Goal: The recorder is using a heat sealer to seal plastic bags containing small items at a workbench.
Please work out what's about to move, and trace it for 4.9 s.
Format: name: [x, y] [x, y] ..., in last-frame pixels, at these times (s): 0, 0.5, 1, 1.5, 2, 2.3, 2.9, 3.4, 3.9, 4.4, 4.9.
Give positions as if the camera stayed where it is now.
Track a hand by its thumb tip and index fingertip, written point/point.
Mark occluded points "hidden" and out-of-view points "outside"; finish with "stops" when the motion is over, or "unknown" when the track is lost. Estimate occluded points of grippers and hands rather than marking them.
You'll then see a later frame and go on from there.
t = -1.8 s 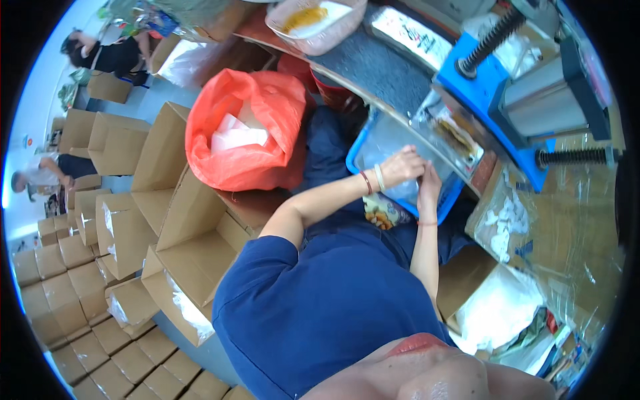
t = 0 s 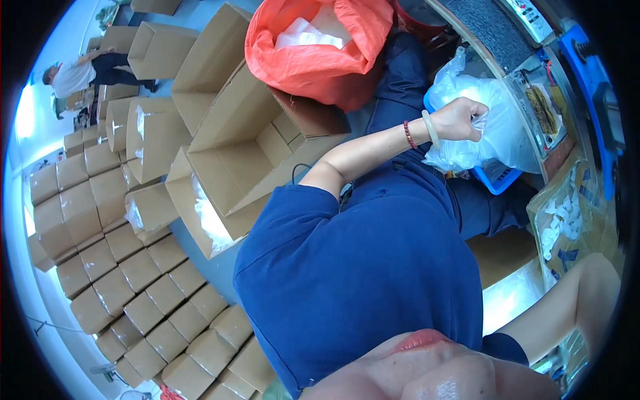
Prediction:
clear plastic bag filled with white items: [478, 122] [468, 120] [484, 132] [458, 129] [256, 130] [153, 193] hidden hidden hidden hidden hidden
left hand: [475, 138]/[473, 130] [460, 125]/[461, 124] [470, 166]/[462, 161] [438, 184]/[427, 172] [173, 121]/[164, 114] [124, 181]/[124, 179] [276, 71]/[275, 66] [443, 127]/[450, 123] [443, 124]/[444, 124] [467, 127]/[463, 119] [473, 83]/[472, 82]

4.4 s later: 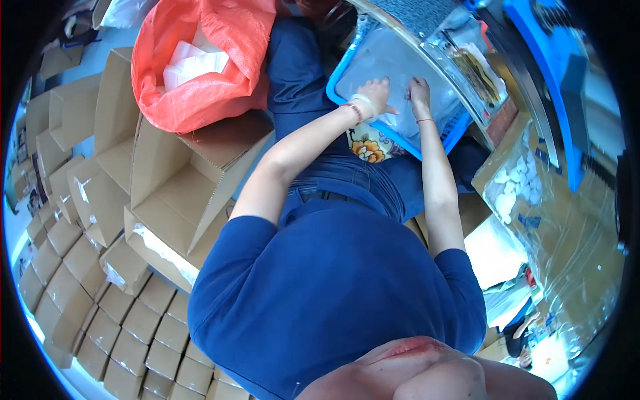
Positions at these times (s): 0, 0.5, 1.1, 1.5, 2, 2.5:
empty clear plastic bag: [398, 82] [393, 89] [396, 93] [390, 96] [390, 106] [403, 100]
left hand: [390, 97]/[383, 89] [384, 52]/[383, 51] [379, 23]/[382, 28] [349, 82]/[341, 57] [269, 32]/[270, 33] [292, 35]/[296, 53]
right hand: [409, 78]/[405, 83] [419, 93]/[422, 97] [421, 99]/[424, 96] [437, 135]/[438, 127] [469, 191]/[472, 188] [468, 190]/[475, 182]

